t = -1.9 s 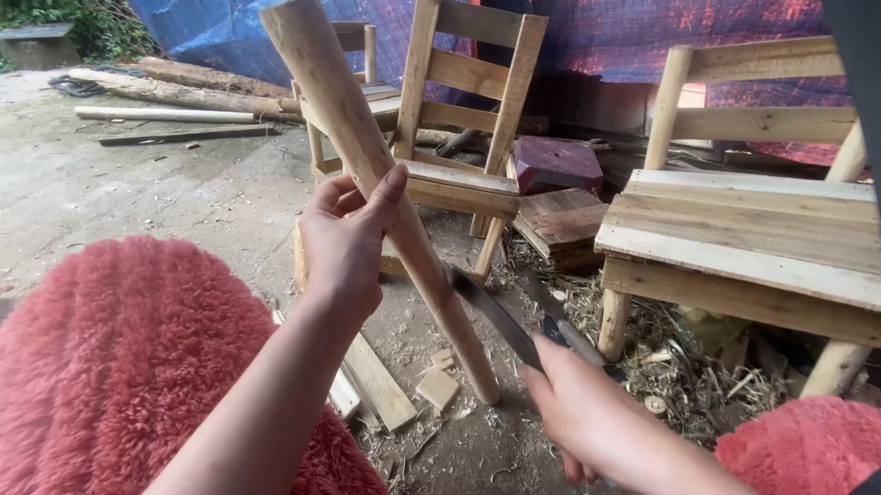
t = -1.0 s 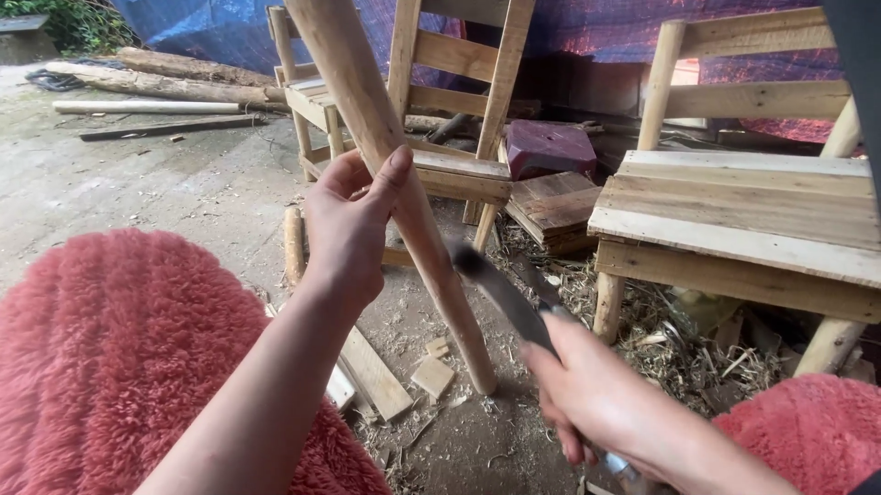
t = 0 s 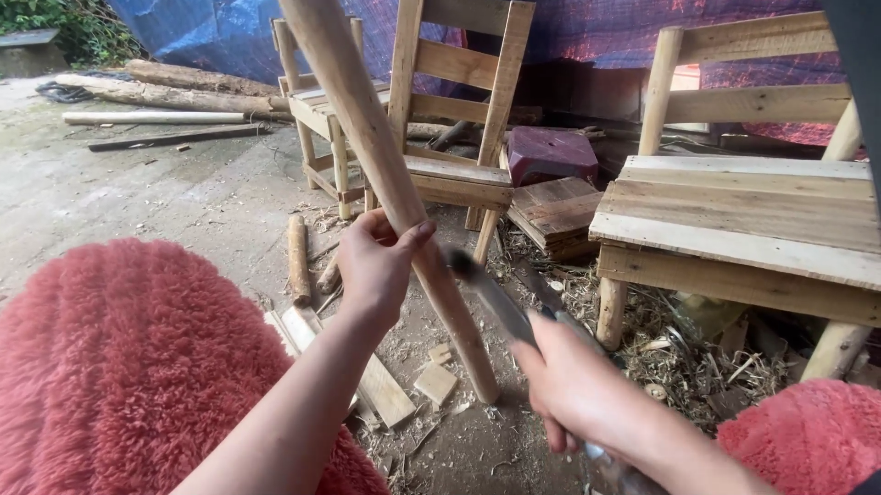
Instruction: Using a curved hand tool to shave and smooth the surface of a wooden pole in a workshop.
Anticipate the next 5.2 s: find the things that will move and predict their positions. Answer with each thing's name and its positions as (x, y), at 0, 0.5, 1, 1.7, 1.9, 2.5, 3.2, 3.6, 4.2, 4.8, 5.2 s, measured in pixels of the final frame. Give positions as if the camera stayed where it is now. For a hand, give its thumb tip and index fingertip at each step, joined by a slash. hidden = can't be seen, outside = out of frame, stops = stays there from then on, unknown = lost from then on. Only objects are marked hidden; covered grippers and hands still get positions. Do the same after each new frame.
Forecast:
peeled wooden pole: (395, 193) (394, 193) (408, 199) (355, 180) (350, 167) (335, 181) (335, 201) (336, 224) (354, 237) (339, 218) (355, 223)
curved billhook knife with metal-banded handle: (524, 336) (515, 330) (530, 368) (535, 359) (598, 398) (557, 359) (572, 353) (566, 354) (563, 304) (636, 281) (594, 319)
left hand: (436, 225)/(416, 222) (429, 226)/(401, 224) (461, 251)/(460, 253) (381, 178)/(396, 196) (352, 140)/(362, 155) (330, 150)/(344, 160) (325, 143)/(326, 171) (369, 178)/(365, 189) (380, 193)/(372, 201) (383, 182)/(372, 192) (407, 186)/(397, 197)
right hand: (515, 355)/(510, 325) (514, 345)/(511, 352) (525, 390)/(520, 372) (537, 400)/(537, 370) (547, 413)/(546, 376) (550, 405)/(547, 359) (573, 381)/(561, 357) (537, 371)/(578, 265) (526, 303)/(548, 227) (602, 289)/(629, 213) (559, 301)/(593, 244)

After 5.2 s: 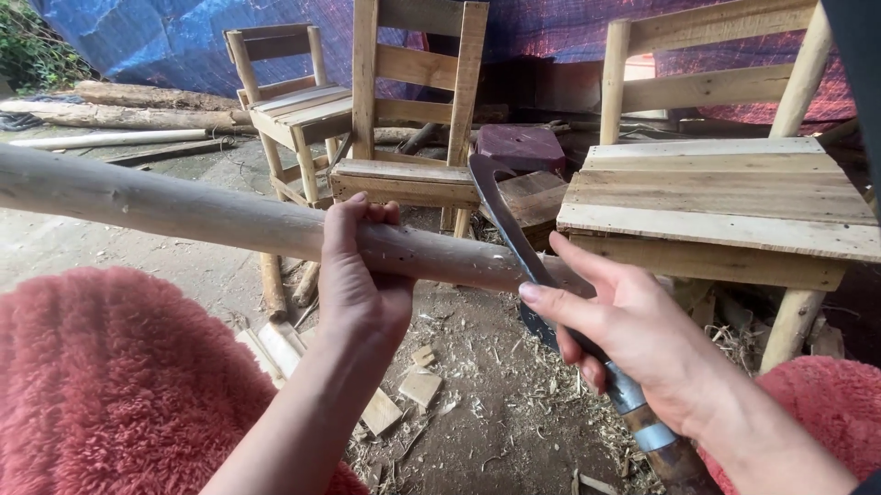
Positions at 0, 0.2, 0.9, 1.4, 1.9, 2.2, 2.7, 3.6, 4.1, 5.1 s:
peeled wooden pole: (317, 235) (332, 240) (327, 234) (314, 235) (348, 251) (337, 246) (317, 231) (317, 218) (319, 233) (309, 241)
curved billhook knife with metal-banded handle: (562, 311) (565, 309) (569, 311) (563, 309) (534, 314) (533, 322) (578, 320) (580, 319) (600, 336) (597, 331)
left hand: (367, 195)/(358, 206) (369, 198)/(361, 210) (377, 194)/(368, 207) (361, 193)/(357, 209) (376, 210)/(377, 223) (383, 208)/(377, 222) (382, 201)/(369, 210) (393, 199)/(383, 211) (372, 200)/(362, 212) (363, 210)/(354, 221)
right hand: (526, 296)/(556, 237) (531, 300)/(542, 241) (540, 314)/(543, 252) (545, 313)/(552, 240) (504, 325)/(513, 257) (498, 333)/(509, 260) (551, 305)/(569, 255) (553, 340)/(566, 271) (578, 325)/(603, 280) (577, 339)/(586, 289)

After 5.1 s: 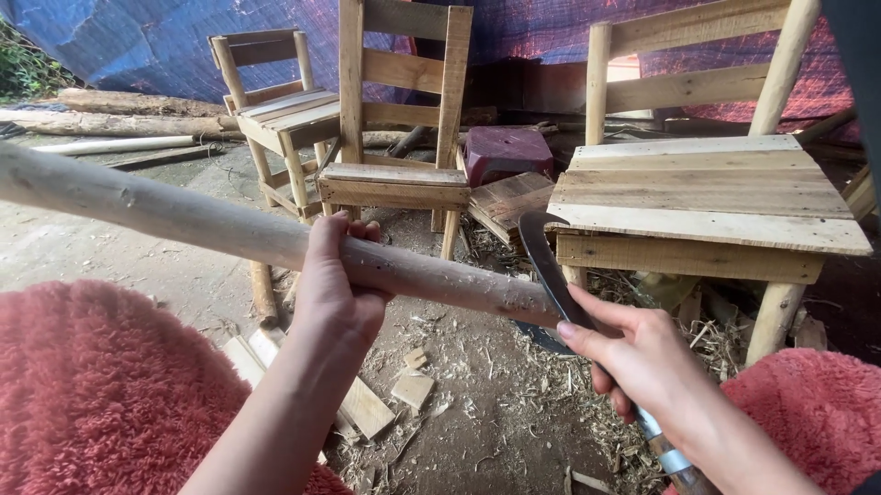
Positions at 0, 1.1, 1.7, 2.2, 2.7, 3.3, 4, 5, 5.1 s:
peeled wooden pole: (296, 245) (425, 141) (376, 205) (397, 196) (412, 188) (418, 187) (381, 189) (348, 199) (351, 203)
curved billhook knife with metal-banded handle: (584, 327) (614, 334) (550, 365) (533, 376) (530, 374) (542, 326) (522, 361) (490, 315) (497, 358)
left hand: (350, 213)/(342, 224) (434, 260)/(404, 226) (438, 242)/(419, 232) (431, 216)/(407, 205) (443, 210)/(418, 208) (447, 200)/(418, 210) (414, 198)/(383, 210) (378, 191)/(348, 214) (380, 192)/(352, 217)
right hand: (564, 336)/(573, 287) (587, 340)/(566, 315) (550, 380)/(542, 385) (529, 405)/(525, 381) (527, 399)/(517, 372) (520, 364)/(503, 319) (513, 388)/(501, 364) (488, 380)/(483, 329) (494, 384)/(488, 333)

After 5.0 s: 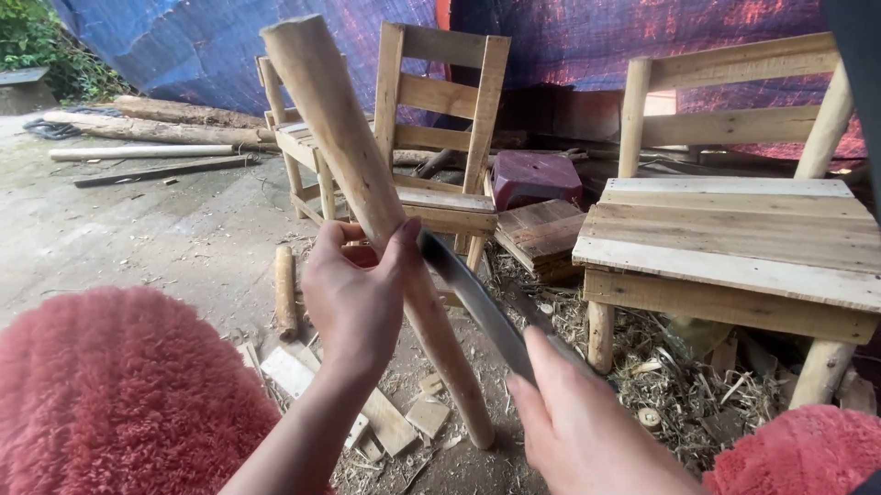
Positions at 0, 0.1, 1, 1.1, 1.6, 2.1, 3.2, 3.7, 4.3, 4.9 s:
peeled wooden pole: (385, 231) (389, 235) (393, 231) (394, 230) (398, 229) (399, 228) (377, 243) (375, 240) (360, 244) (350, 261)
curved billhook knife with metal-banded handle: (519, 357) (524, 403) (537, 425) (530, 410) (527, 374) (527, 389) (538, 441) (529, 432) (504, 413) (503, 426)
left hand: (416, 225)/(384, 246) (418, 226)/(388, 249) (420, 228)/(392, 239) (420, 229)/(395, 236) (419, 231)/(399, 235) (424, 230)/(402, 236) (402, 232)/(374, 248) (393, 233)/(374, 242) (381, 237)/(358, 245) (365, 242)/(342, 256)
right hand: (513, 428)/(510, 371) (519, 433)/(515, 375) (526, 456)/(529, 417) (523, 441)/(517, 407) (516, 414)/(498, 376) (522, 431)/(518, 399) (529, 470)/(538, 436) (520, 464)/(510, 425) (504, 456)/(499, 440) (500, 475)/(494, 432)

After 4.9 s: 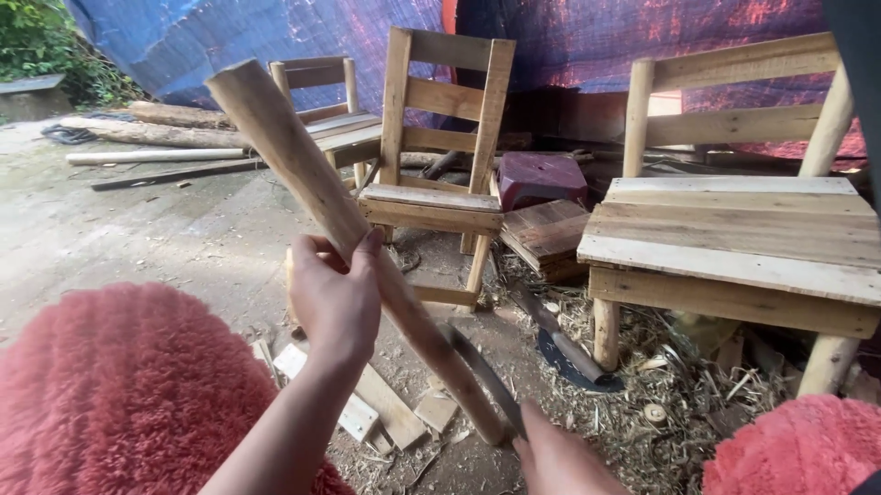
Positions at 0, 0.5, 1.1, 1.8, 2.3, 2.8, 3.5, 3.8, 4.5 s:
peeled wooden pole: (361, 252) (374, 249) (341, 216) (321, 207) (345, 219) (339, 218) (398, 240) (410, 226) (430, 221)
curved billhook knife with metal-banded handle: (509, 410) (534, 433) (567, 410) (626, 335) (634, 337) (629, 357) (609, 379) (589, 377) (559, 417)
left hand: (375, 233)/(353, 247) (401, 246)/(377, 247) (403, 241)/(393, 249) (370, 208)/(376, 219) (401, 216)/(400, 219) (401, 226)/(402, 223) (471, 270)/(436, 268) (451, 251)/(440, 250) (465, 255)/(440, 247)
right hand: (507, 455)/(501, 416) (535, 466)/(535, 450) (573, 483)/(569, 407) (627, 381)/(629, 372) (623, 357)/(608, 357) (618, 378)/(604, 379) (595, 406)/(581, 388) (577, 406)/(569, 381) (556, 452)/(554, 438)

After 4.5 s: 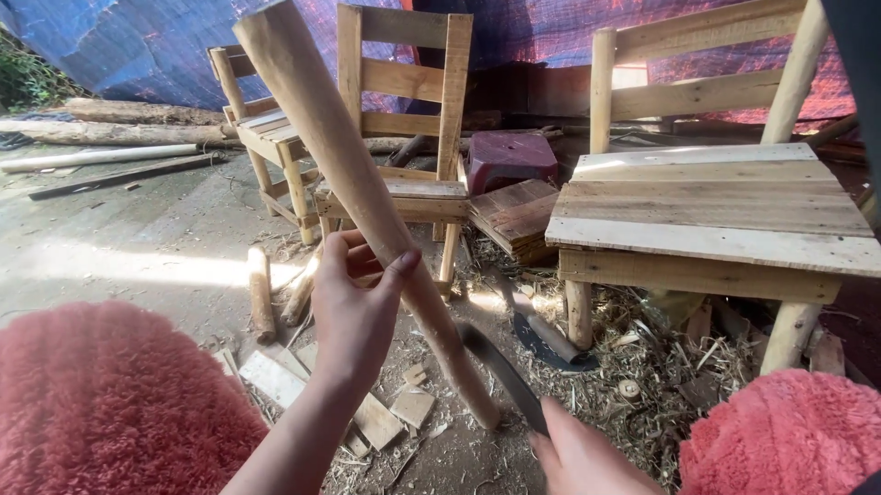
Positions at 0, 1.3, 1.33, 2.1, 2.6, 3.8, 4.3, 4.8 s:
peeled wooden pole: (374, 220) (368, 219) (364, 217) (358, 224) (349, 224) (332, 226) (307, 244) (249, 259)
curved billhook knife with metal-banded handle: (529, 410) (512, 375) (510, 374) (497, 375) (482, 397) (478, 386) (485, 392) (446, 379)
left hand: (415, 253)/(388, 246) (397, 236)/(375, 219) (393, 235)/(368, 223) (384, 233)/(360, 234) (392, 236)/(360, 229) (390, 235)/(339, 260) (371, 252)/(347, 251) (231, 214)/(234, 248)
right hand: (526, 447)/(525, 431) (502, 402)/(489, 311) (500, 402)/(490, 309) (493, 411)/(478, 314) (493, 435)/(483, 344) (488, 434)/(490, 389) (489, 436)/(491, 400) outside/(479, 399)

